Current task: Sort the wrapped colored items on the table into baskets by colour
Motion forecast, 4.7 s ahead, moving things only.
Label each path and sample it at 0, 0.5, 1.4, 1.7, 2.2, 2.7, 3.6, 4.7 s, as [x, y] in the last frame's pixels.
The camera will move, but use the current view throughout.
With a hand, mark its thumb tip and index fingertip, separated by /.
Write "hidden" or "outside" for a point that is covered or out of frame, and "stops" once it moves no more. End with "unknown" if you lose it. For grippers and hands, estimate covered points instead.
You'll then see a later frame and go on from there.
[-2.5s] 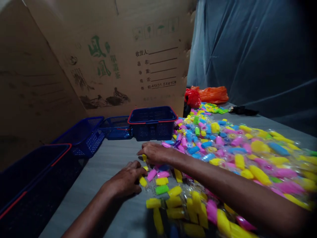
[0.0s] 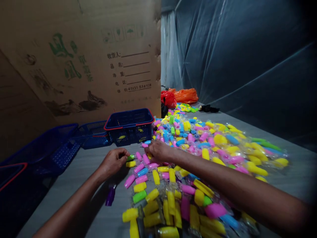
yellow wrapped item: [156, 177] [156, 177] [156, 177] [156, 177] [157, 172] [130, 120] hidden hidden
yellow wrapped item: [163, 169] [163, 169] [163, 169] [161, 169] [171, 162] hidden hidden hidden
left hand: [128, 157]/[130, 160] [131, 165]/[133, 168] [131, 121]/[132, 122] [155, 167]/[156, 169] [155, 173]/[158, 174] [133, 122]/[132, 121] [127, 121]/[126, 126] [160, 174]/[155, 167]
right hand: [151, 160]/[149, 156] [152, 153]/[148, 146] [152, 129]/[149, 131] [168, 168]/[169, 169] [176, 168]/[171, 164] [174, 174]/[169, 173] [142, 121]/[142, 118] [179, 164]/[176, 162]

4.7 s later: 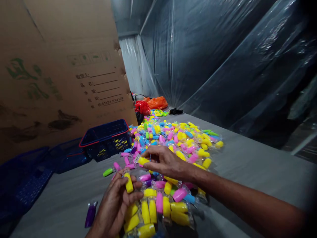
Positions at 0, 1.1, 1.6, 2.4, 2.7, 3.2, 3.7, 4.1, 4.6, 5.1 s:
yellow wrapped item: hidden hidden hidden hidden hidden [176, 148] [176, 159] [176, 164] hidden hidden
bunch of yellow wrapped items: hidden hidden hidden [183, 153] [187, 153] [201, 142] [196, 152] [181, 159] hidden hidden
left hand: [131, 177]/[129, 173] [110, 134]/[110, 132] [129, 142]/[129, 138] [173, 154]/[174, 153] [178, 157]/[175, 157] [179, 153]/[174, 150] [179, 156]/[182, 154] [174, 153]/[183, 150] unknown
right hand: [145, 164]/[143, 163] [176, 144]/[172, 145] [172, 151]/[170, 152] [182, 157]/[183, 153] [186, 154]/[187, 154] [194, 142]/[188, 138] [190, 153]/[184, 140] [186, 157]/[179, 141] [220, 157]/[219, 156] [222, 170]/[210, 160]

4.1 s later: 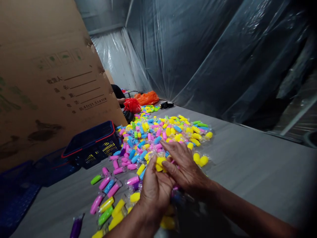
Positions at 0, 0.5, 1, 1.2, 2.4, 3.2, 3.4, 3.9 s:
yellow wrapped item: hidden [190, 163] [190, 163] [190, 163] [172, 194] [137, 184] [90, 148] hidden
bunch of yellow wrapped items: hidden [200, 157] [200, 159] [201, 160] [183, 162] [151, 181] [102, 144] [90, 139]
right hand: [164, 160]/[159, 142] [205, 152]/[204, 151] [208, 165]/[197, 156] [210, 167]/[203, 157] [177, 169]/[171, 161] [158, 201]/[148, 160] [174, 153]/[165, 144] [158, 178]/[157, 175]

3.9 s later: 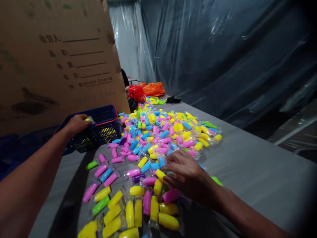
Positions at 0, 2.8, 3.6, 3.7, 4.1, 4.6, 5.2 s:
yellow wrapped item: [103, 194] [103, 194] [103, 194] [103, 194] [103, 194] [108, 191] outside
yellow wrapped item: [115, 199] [60, 189] hidden hidden hidden hidden hidden
yellow wrapped item: [88, 230] [88, 230] [88, 230] [88, 230] [88, 230] [88, 230] outside
yellow wrapped item: hidden [126, 197] [128, 189] [119, 175] [98, 115] hidden hidden
left hand: [93, 120]/[91, 121] [65, 192]/[75, 177] [93, 121]/[92, 114] [87, 123]/[86, 115] [81, 212]/[88, 204] [105, 194]/[108, 193] outside
right hand: [165, 174]/[164, 171] [105, 133]/[105, 133] [136, 191]/[134, 184] [127, 173]/[126, 169] [103, 117]/[106, 117] [113, 173]/[113, 177] [133, 210]/[130, 219]

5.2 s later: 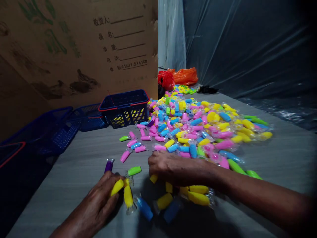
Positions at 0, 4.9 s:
left hand: [119, 193]/[125, 180] [123, 109]/[124, 110]
right hand: [162, 174]/[159, 179] [193, 177]/[179, 166]

